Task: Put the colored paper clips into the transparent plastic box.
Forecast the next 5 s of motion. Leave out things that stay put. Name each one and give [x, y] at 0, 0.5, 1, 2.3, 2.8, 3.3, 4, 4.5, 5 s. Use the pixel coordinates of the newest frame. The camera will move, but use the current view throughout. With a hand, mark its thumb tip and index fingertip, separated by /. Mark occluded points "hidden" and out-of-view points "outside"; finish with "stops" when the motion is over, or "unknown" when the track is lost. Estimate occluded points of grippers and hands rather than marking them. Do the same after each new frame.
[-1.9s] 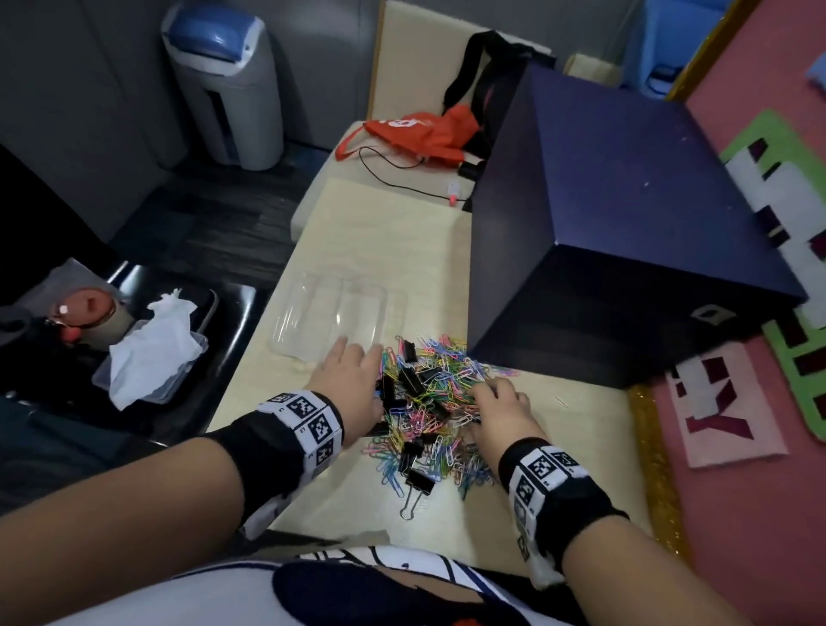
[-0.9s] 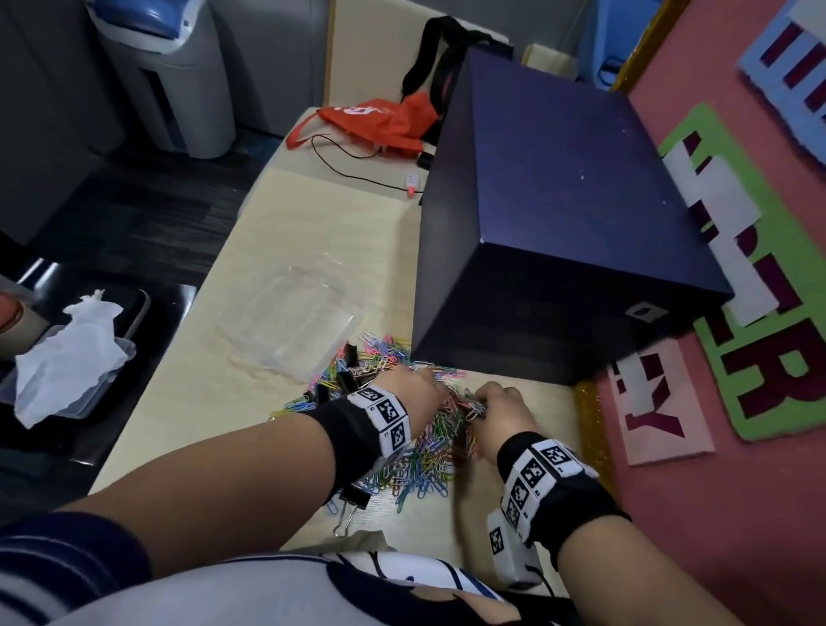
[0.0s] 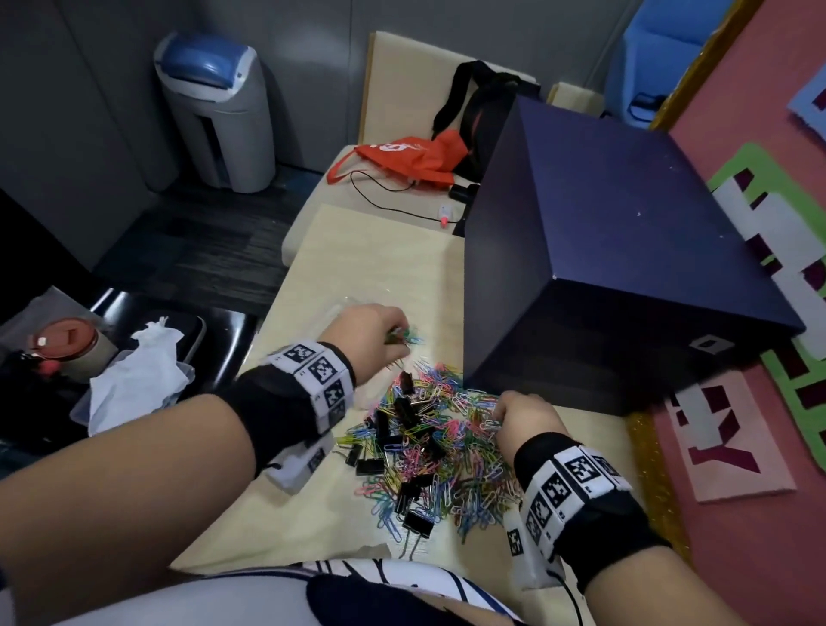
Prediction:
transparent plastic box: [351, 338] [369, 353] [368, 356] [373, 342] [355, 345] [352, 355] stops
bunch of colored paper clips: [405, 337] [337, 330] [348, 345] [357, 349] [357, 349] [357, 349] hidden hidden hidden
bunch of colored paper clips: hidden hidden hidden hidden hidden hidden hidden [484, 453] [479, 432]
left hand: [409, 345]/[404, 326] [338, 338]/[339, 324] [358, 361]/[345, 350] [335, 374]/[346, 361] [382, 388]/[369, 389] [318, 338]/[323, 327] [451, 431]/[461, 410] [454, 438]/[468, 419] [468, 400]/[465, 398]
right hand: [509, 428]/[500, 411] [496, 432]/[495, 406] [494, 445]/[482, 405] [495, 445]/[483, 398] [514, 434]/[493, 408] [397, 362]/[378, 346] [517, 477]/[528, 434] [472, 508]/[500, 431] [520, 457]/[500, 437]

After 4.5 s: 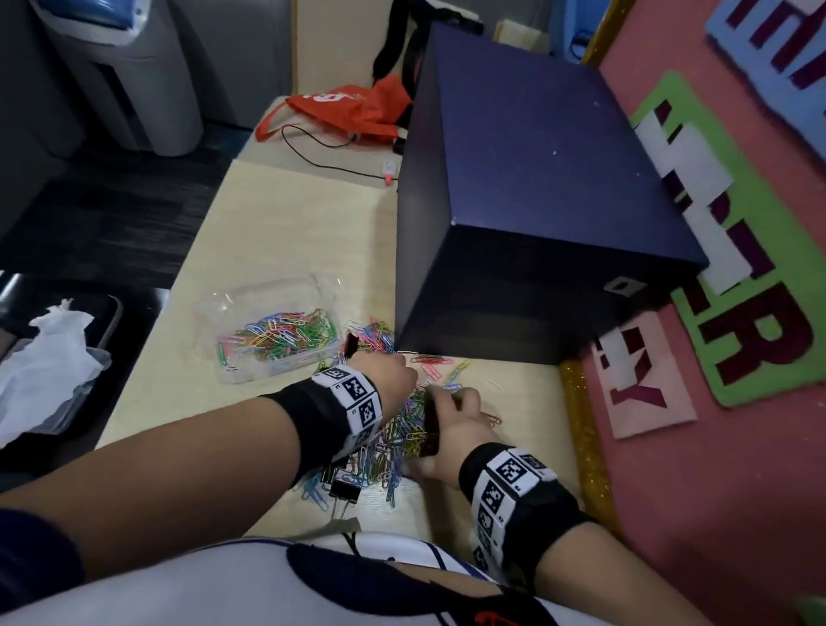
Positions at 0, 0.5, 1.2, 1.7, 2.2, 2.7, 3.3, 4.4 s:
bunch of colored paper clips: [416, 413] [409, 393] [290, 324] [279, 324] hidden hidden hidden hidden
bunch of colored paper clips: hidden hidden hidden hidden hidden [416, 403] [402, 413] [287, 322]
left hand: [383, 402]/[399, 382] [392, 362]/[391, 360] [269, 317]/[274, 301] [307, 371]/[325, 337] [352, 408]/[369, 376] [393, 408]/[390, 379] [386, 397]/[390, 390] [261, 320]/[269, 305]
right hand: [401, 468]/[431, 390] [449, 414]/[432, 396] [300, 320]/[307, 296] [383, 377]/[358, 328] [403, 383]/[393, 362] [464, 376]/[461, 356] [406, 433]/[410, 391] [322, 310]/[319, 300]

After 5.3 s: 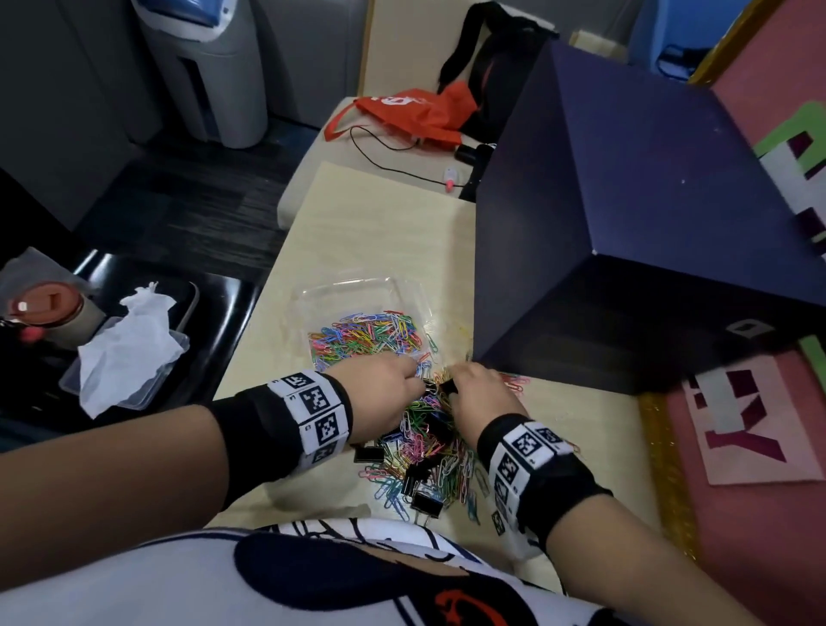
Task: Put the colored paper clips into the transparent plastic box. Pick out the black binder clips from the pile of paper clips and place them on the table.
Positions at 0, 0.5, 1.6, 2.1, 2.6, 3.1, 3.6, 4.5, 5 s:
bunch of colored paper clips: hidden hidden hidden hidden hidden hidden [495, 446] [492, 442] [487, 407]
black binder clip: [448, 386] [524, 390] [572, 397] stops
left hand: [402, 401]/[411, 386] [457, 417]/[464, 396] [446, 426]/[447, 376] [417, 417]/[424, 368] [402, 416]/[395, 385] [426, 402]/[422, 367] [445, 477]/[463, 413] [465, 422]/[466, 419] [462, 368]/[461, 353]
right hand: [458, 393]/[448, 362] [521, 387]/[528, 383] [461, 374]/[450, 348] [457, 409]/[450, 370] [448, 380]/[428, 344] [506, 437]/[471, 396] [557, 446]/[530, 414] [520, 456]/[502, 429] [508, 410]/[496, 400]

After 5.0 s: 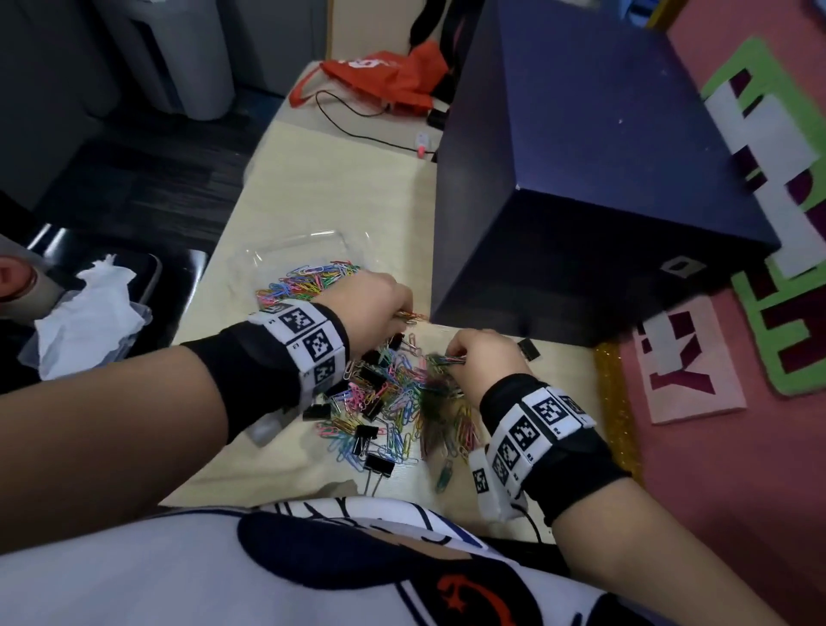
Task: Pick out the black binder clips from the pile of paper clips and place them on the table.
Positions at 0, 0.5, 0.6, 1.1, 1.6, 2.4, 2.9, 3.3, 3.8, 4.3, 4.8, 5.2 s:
bunch of colored paper clips: [432, 355] [322, 274] [313, 277] [308, 286] hidden hidden hidden hidden hidden hidden hidden hidden
bunch of colored paper clips: hidden hidden hidden hidden hidden hidden hidden hidden [447, 397] [431, 390] [439, 356] [389, 303]
left hand: [407, 318]/[409, 305] [298, 276]/[297, 260] [295, 273]/[298, 260] [385, 384]/[396, 377] [387, 465]/[405, 443] [407, 440]/[426, 425] [397, 419]/[406, 403] [417, 395]/[417, 381] [407, 426]/[423, 372] [407, 383]/[412, 372] [417, 340]/[416, 324] [323, 291]/[316, 275]
right hand: [457, 360]/[446, 351] [341, 273]/[343, 262] [326, 275]/[338, 255] [440, 372]/[446, 366] [523, 492]/[529, 484] [466, 433]/[475, 419] [447, 418]/[464, 395] [433, 395]/[429, 392] [515, 370]/[524, 355] [431, 410]/[437, 371] [454, 363]/[443, 355] [378, 313]/[372, 307]

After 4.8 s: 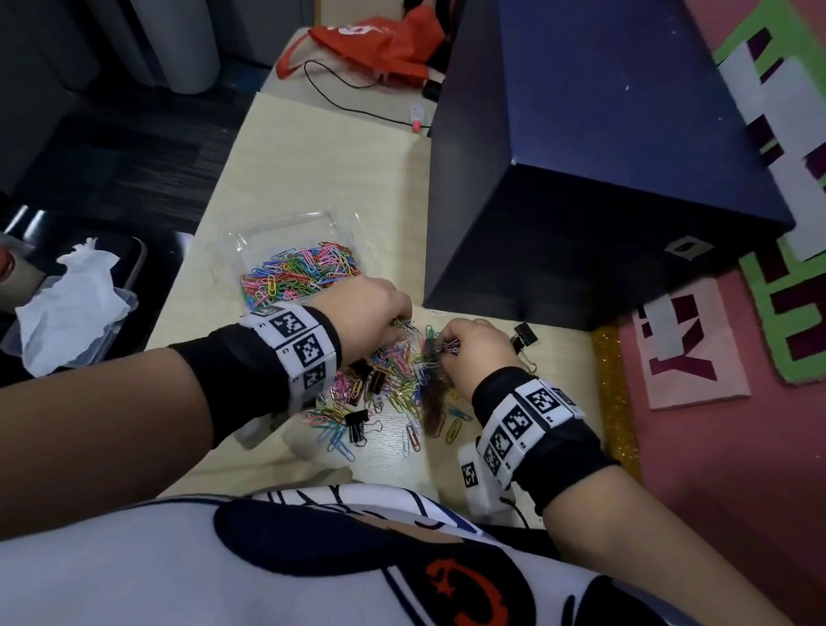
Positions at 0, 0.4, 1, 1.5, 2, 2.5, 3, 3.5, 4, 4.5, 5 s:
bunch of colored paper clips: [432, 343] [378, 289] [326, 271] [327, 264] hidden hidden hidden hidden hidden hidden hidden
black binder clip: hidden hidden hidden hidden hidden hidden [398, 374] [526, 335] [547, 358] stops
black binder clip: hidden hidden hidden hidden [386, 324] [386, 324] [387, 325] [429, 332] [493, 349] [493, 349] hidden
left hand: [408, 327]/[408, 310] [309, 276]/[302, 259] [304, 281]/[322, 260] [317, 291]/[315, 267] [371, 370]/[388, 340] [380, 369]/[385, 347] [370, 356]/[364, 340] [452, 328]/[441, 316] [370, 326]/[381, 316] [361, 355]/[362, 343] [369, 339]/[371, 322]
right hand: [448, 349]/[436, 341] [367, 299]/[361, 293] [350, 283]/[321, 267] [373, 287]/[355, 285] [458, 369]/[418, 327] [417, 372]/[407, 360] [395, 379]/[387, 361] [529, 346]/[532, 328] [448, 369]/[437, 360] [382, 343]/[374, 318] [410, 340]/[404, 323]

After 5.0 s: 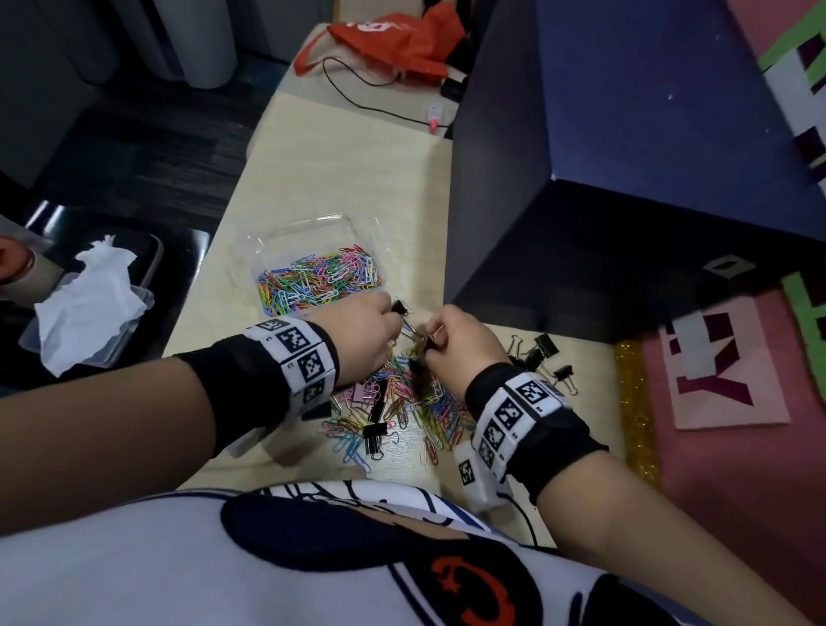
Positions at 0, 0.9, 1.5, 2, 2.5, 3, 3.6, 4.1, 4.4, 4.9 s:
black binder clip: [399, 310] [410, 329] [475, 356] [498, 357] [520, 358] stops
small black binder clip: hidden hidden hidden hidden hidden hidden [424, 372] [486, 344] stops
left hand: [389, 349]/[391, 331] [425, 346]/[412, 312] [436, 340]/[446, 324] [422, 352]/[431, 334] [423, 378]/[439, 366] [409, 365]/[421, 358] [390, 417]/[391, 370] [380, 390]/[386, 368] [382, 386]/[381, 366] [383, 345]/[389, 340]
right hand: [430, 351]/[425, 334] [494, 340]/[482, 342] [498, 355]/[493, 342] [480, 362]/[473, 349] [473, 378]/[445, 336] [478, 393]/[467, 368] [420, 371]/[421, 358] [487, 340]/[487, 336] [442, 366]/[437, 353] [376, 430]/[377, 388]

